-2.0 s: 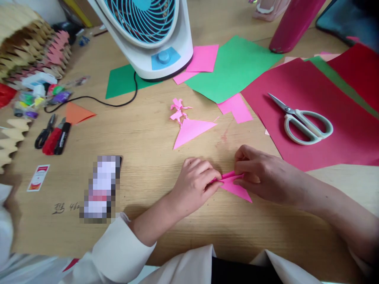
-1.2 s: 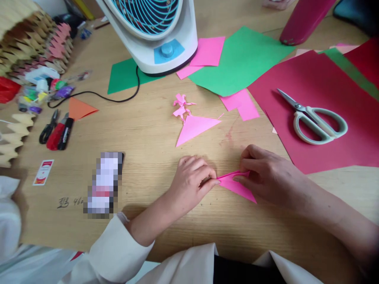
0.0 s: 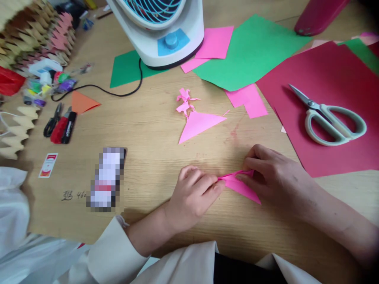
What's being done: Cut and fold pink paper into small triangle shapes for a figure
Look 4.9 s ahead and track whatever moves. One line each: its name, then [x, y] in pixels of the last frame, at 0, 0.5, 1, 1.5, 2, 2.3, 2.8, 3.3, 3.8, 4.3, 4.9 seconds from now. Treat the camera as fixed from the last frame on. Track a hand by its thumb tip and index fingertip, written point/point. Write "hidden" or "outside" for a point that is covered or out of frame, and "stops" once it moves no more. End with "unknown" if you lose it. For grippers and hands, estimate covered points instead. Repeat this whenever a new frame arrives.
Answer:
folded bright pink paper triangle: [240, 184] [240, 184] [240, 185] [240, 183] [239, 184] [240, 185] [241, 186] [240, 187] [243, 170] [244, 163] [252, 172]
left hand: [216, 188]/[225, 185] [213, 196]/[224, 186] [213, 197]/[223, 186] [210, 195]/[219, 180] [211, 196]/[220, 183] [213, 194]/[221, 181] [216, 198]/[222, 180] [215, 197]/[221, 181] [232, 175]/[234, 156] [235, 155]/[235, 147] [238, 160]/[239, 151]
right hand: [242, 172]/[255, 181] [241, 172]/[254, 181] [242, 174]/[251, 180] [243, 177]/[255, 184] [242, 178]/[238, 178] [242, 180]/[236, 179] [242, 180]/[241, 182] [244, 180]/[240, 181] [252, 172]/[253, 178] [252, 167]/[251, 169] [252, 168]/[249, 165]

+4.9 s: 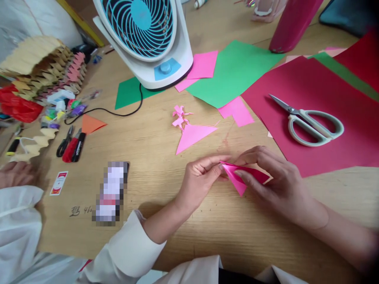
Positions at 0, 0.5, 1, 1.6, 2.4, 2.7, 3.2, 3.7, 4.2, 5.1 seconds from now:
folded bright pink paper triangle: [241, 176] [239, 182] [240, 183] [238, 185] [235, 187] [234, 190] [234, 190] [240, 197] [231, 199] [228, 200]
left hand: [228, 166]/[229, 157] [229, 168]/[231, 164] [229, 167]/[234, 166] [230, 168]/[232, 166] [228, 167]/[231, 165] [234, 170]/[231, 171] [232, 170]/[229, 173] [229, 179]/[234, 183] [214, 182]/[219, 186] [218, 194]/[222, 192]
right hand: [240, 172]/[237, 169] [235, 173]/[239, 178] [235, 172]/[241, 178] [234, 172]/[238, 174] [234, 174]/[234, 175] [232, 176]/[235, 177] [233, 177]/[236, 183] [241, 182]/[242, 190] [239, 203]/[234, 198] [230, 193]/[239, 201]

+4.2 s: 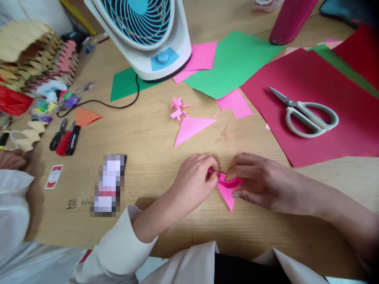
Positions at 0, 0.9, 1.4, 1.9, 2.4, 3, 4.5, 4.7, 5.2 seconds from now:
left hand: [212, 173]/[217, 177] [216, 184]/[219, 182] [216, 180]/[216, 180] [210, 177]/[209, 180] [210, 175]/[209, 179] [210, 174]/[208, 179] [208, 176]/[207, 177] [207, 175]/[208, 176] [215, 198]/[226, 186]
right hand: [236, 191]/[231, 187] [228, 183]/[236, 190] [228, 181]/[240, 189] [227, 179]/[238, 187] [227, 179]/[236, 186] [227, 178]/[235, 184] [230, 172]/[232, 178] stops

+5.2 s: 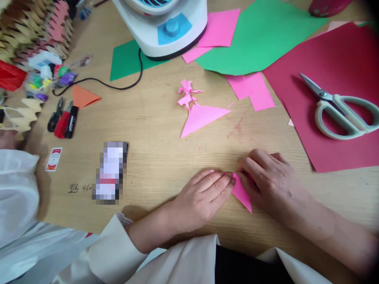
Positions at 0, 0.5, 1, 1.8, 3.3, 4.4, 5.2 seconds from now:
folded bright pink paper triangle: [241, 190] [244, 188] [244, 185] [243, 181] [272, 160] [269, 160] [261, 163]
left hand: [223, 197]/[235, 185] [223, 198]/[239, 184] [227, 203]/[240, 184] [233, 191]/[237, 180] [244, 150]/[243, 152] [248, 164]/[241, 168] [251, 168]/[241, 174]
right hand: [241, 171]/[243, 176] [270, 187]/[257, 181] [266, 206]/[248, 200] [265, 200]/[256, 192] [272, 161]/[270, 164] [258, 162]/[259, 167] [254, 165]/[260, 172]

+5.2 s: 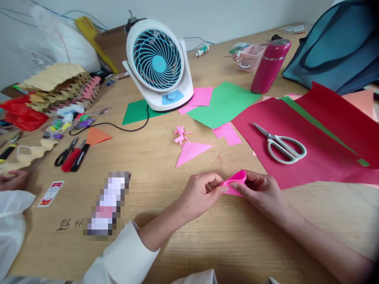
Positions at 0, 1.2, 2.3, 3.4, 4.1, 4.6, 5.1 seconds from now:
folded bright pink paper triangle: [235, 183] [234, 190] [235, 192] [236, 194] [238, 184] [238, 183] [240, 179]
left hand: [228, 187]/[223, 194] [231, 188]/[219, 198] [227, 189]/[216, 198] [227, 191]/[217, 199] [225, 184]/[218, 191] [223, 181]/[218, 189] [221, 177]/[217, 187]
right hand: [229, 185]/[236, 191] [231, 185]/[235, 191] [246, 168]/[246, 177] [241, 174]/[247, 184] [234, 181]/[239, 188] [237, 180]/[245, 188] [238, 179]/[249, 186]

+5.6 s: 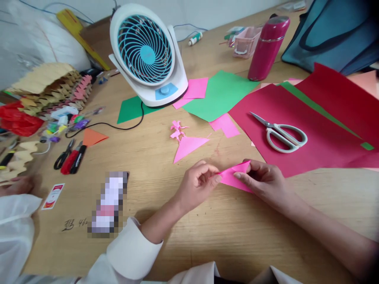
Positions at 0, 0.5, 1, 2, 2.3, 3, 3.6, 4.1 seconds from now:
folded bright pink paper triangle: [236, 176] [234, 183] [236, 177] [234, 172] [233, 172] [233, 168] [221, 186] [216, 182]
left hand: [222, 176]/[219, 179] [223, 179]/[218, 187] [219, 176]/[216, 184] [215, 172]/[212, 181] [212, 170]/[210, 179] [210, 170]/[213, 170] [221, 181]/[219, 179] [213, 179]/[215, 175]
right hand: [233, 176]/[245, 183] [230, 180]/[242, 186] [235, 175]/[247, 182] [237, 171]/[245, 181] [236, 173]/[244, 181] [242, 163]/[250, 181] [232, 184]/[230, 193] [238, 178]/[240, 187]

